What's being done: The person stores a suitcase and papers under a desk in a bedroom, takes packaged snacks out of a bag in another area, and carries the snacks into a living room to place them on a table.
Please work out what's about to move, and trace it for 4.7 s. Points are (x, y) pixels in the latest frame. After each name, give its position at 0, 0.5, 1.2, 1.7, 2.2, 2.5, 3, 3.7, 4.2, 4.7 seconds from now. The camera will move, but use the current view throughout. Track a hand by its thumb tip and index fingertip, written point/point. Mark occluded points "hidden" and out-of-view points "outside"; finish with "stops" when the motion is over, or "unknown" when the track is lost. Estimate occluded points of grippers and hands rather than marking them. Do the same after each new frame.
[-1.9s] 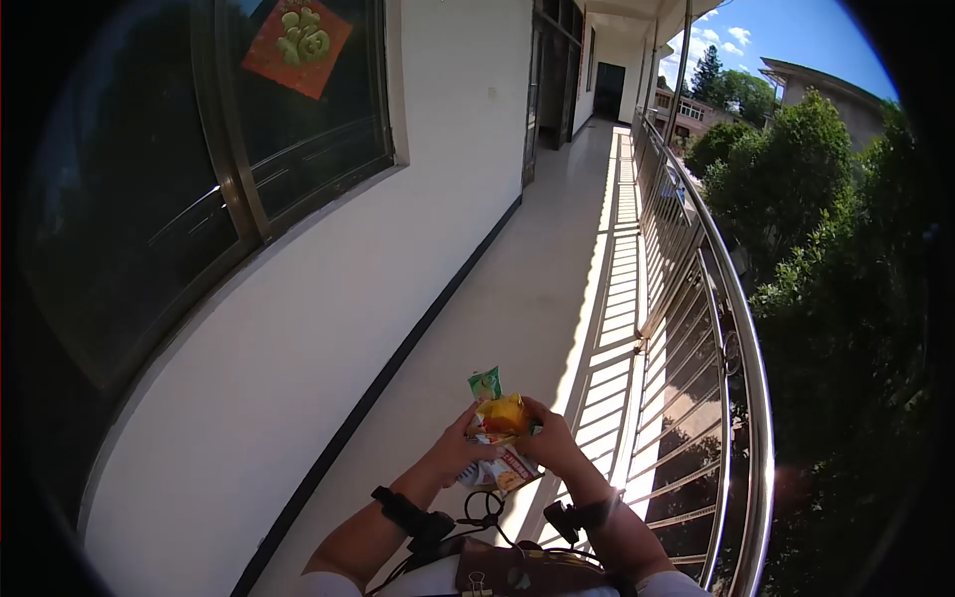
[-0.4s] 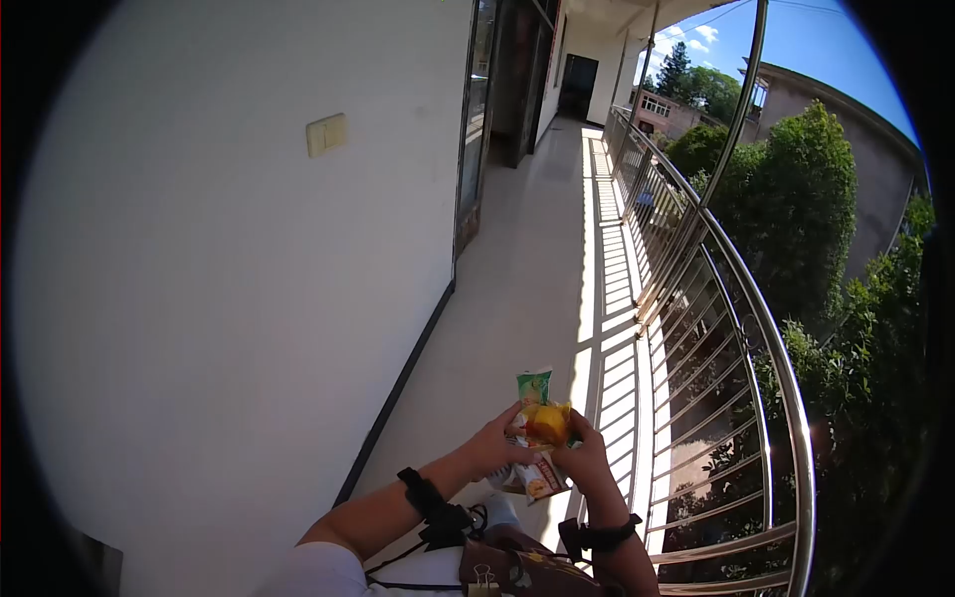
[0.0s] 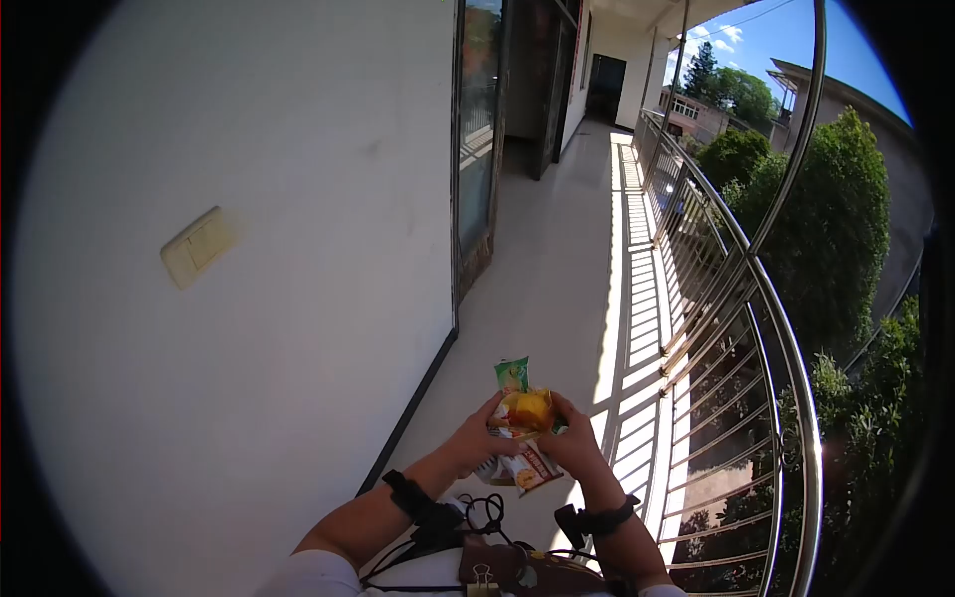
bunch of packaged snacks: (524, 424) (595, 253) (576, 166) (577, 143) (536, 125) (508, 123) (463, 119) (410, 130) (363, 137) (311, 150)
small white handheld device: (489, 469) (571, 273) (568, 174) (570, 150) (536, 130) (509, 129) (468, 124) (420, 131) (371, 138) hidden
left hand: (522, 448)/(507, 395) (593, 257)/(582, 243) (578, 166)/(568, 160) (577, 143)/(570, 139) (540, 123)/(529, 123) (512, 122)/(500, 122) (468, 117)/(455, 121) (416, 126)/(404, 133) (368, 133)/(356, 140) (316, 146)/(309, 151)
right hand: (541, 439)/(551, 396) (603, 260)/(610, 246) (582, 170)/(583, 164) (582, 143)/(583, 140) (541, 126)/(537, 124) (512, 123)/(508, 121) (467, 118)/(460, 117) (413, 128)/(404, 130) (366, 135)/(358, 137) (314, 149)/(305, 152)

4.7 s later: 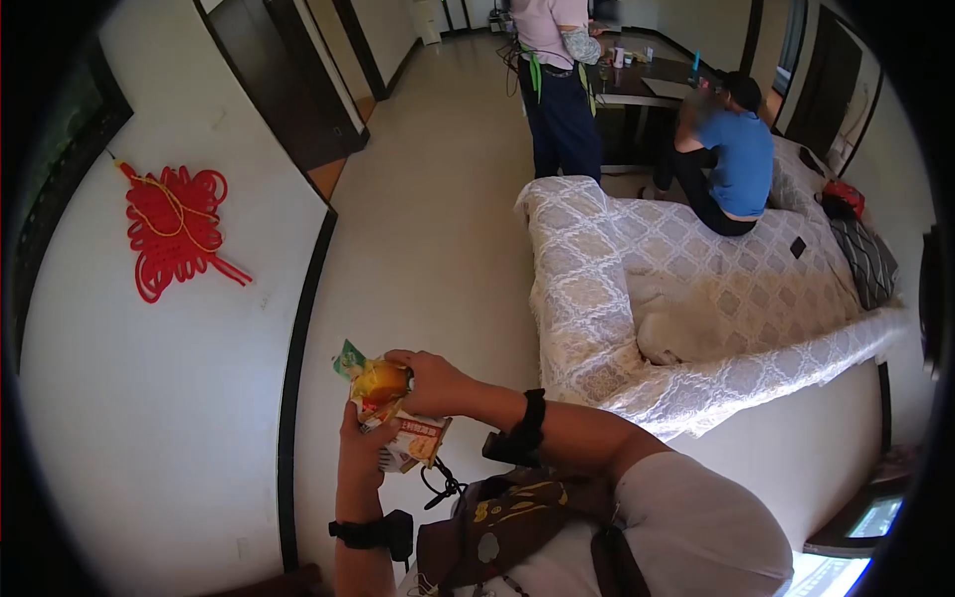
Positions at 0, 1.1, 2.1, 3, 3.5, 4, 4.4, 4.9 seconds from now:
bunch of packaged snacks: (388, 403) (405, 115) (484, 50) (582, 52) (636, 73) stops
small white handheld device: hidden (381, 108) (465, 38) (560, 30) (622, 54) (579, 37) (564, 37) (536, 34)
left hand: (401, 423)/(381, 394) (393, 93)/(390, 92) (478, 31)/(482, 31) (569, 27)/(579, 32) (634, 50)/(637, 55) (584, 39)/(588, 45) (571, 37)/(573, 42) (546, 33)/(545, 36)
right hand: (405, 402)/(390, 359) (402, 92)/(407, 85) (482, 35)/(490, 33) (574, 35)/(585, 39) (636, 53)/(638, 58) (616, 47)/(621, 49) (578, 46)/(580, 49) (540, 33)/(547, 41)

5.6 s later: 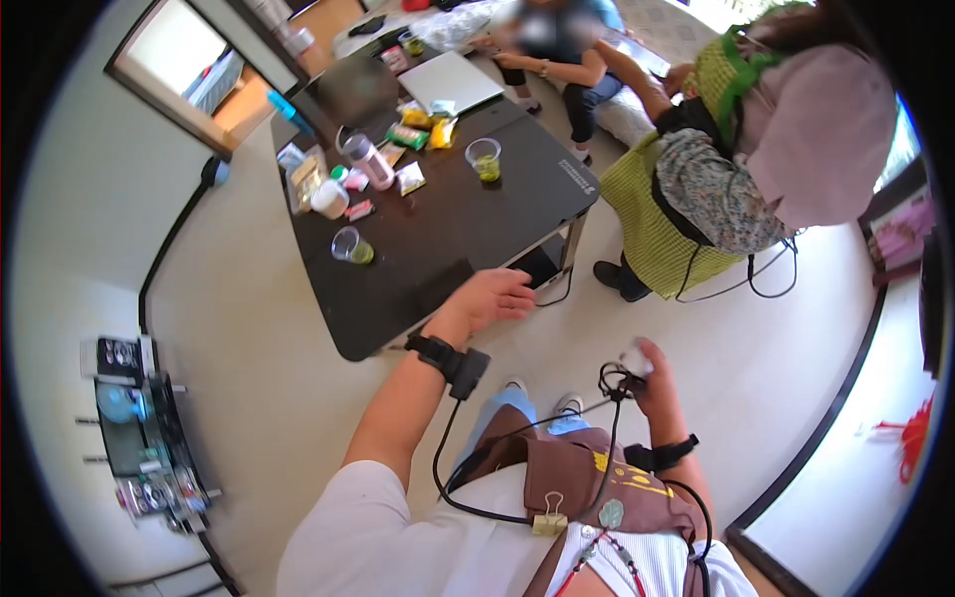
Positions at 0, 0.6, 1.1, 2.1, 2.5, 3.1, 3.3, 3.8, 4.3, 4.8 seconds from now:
clear plastic cup of tea: (485, 160) (484, 153) (496, 173) outside outside outside outside outside outside outside
small white handheld device: (636, 361) (605, 408) (620, 415) hidden hidden hidden hidden hidden hidden hidden
left hand: (521, 273)/(528, 279) (504, 163)/(464, 153) (512, 180)/(493, 168) unknown
right hand: (645, 344)/(637, 340) (605, 394)/(606, 400) (619, 401)/(625, 406) (655, 476)/(654, 471) (642, 481)/(641, 479) (631, 477)/(632, 474) (629, 478)/(629, 476) (629, 481)/(630, 480) (624, 477)/(626, 478) (620, 475)/(623, 476)

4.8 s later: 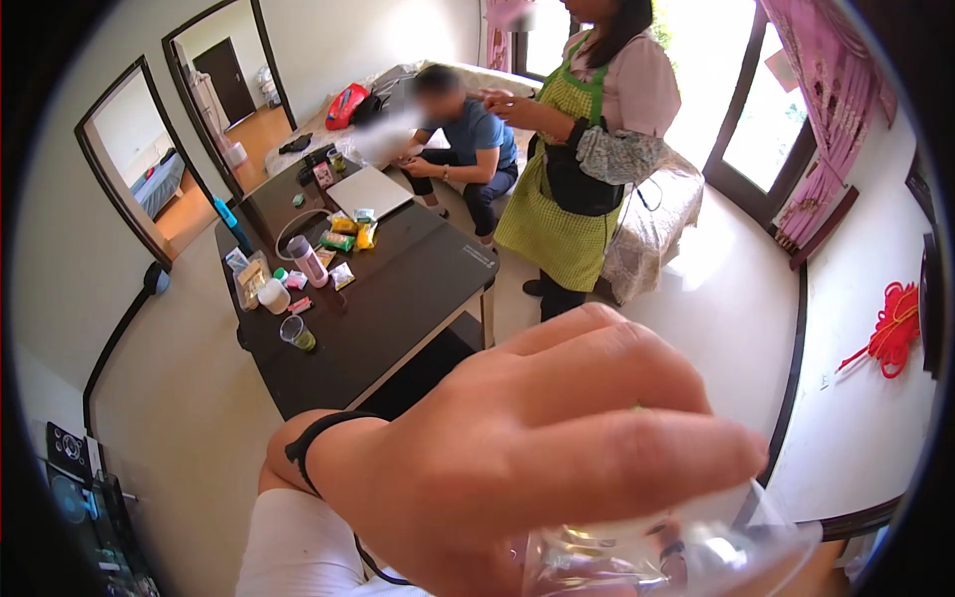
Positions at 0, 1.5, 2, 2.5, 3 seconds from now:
clear plastic cup of tea: (657, 549) (371, 311) (371, 311) hidden hidden
small white handheld device: hidden (639, 439) (727, 403) (786, 403) (791, 312)
left hand: (709, 517)/(718, 480) (427, 334)/(417, 338) (656, 289)/(653, 288) (734, 253)/(732, 255) (739, 211)/(737, 213)
right hand: (599, 496)/(604, 499) (629, 435)/(639, 437) (728, 390)/(726, 400) (789, 392)/(786, 401) (790, 304)/(789, 310)

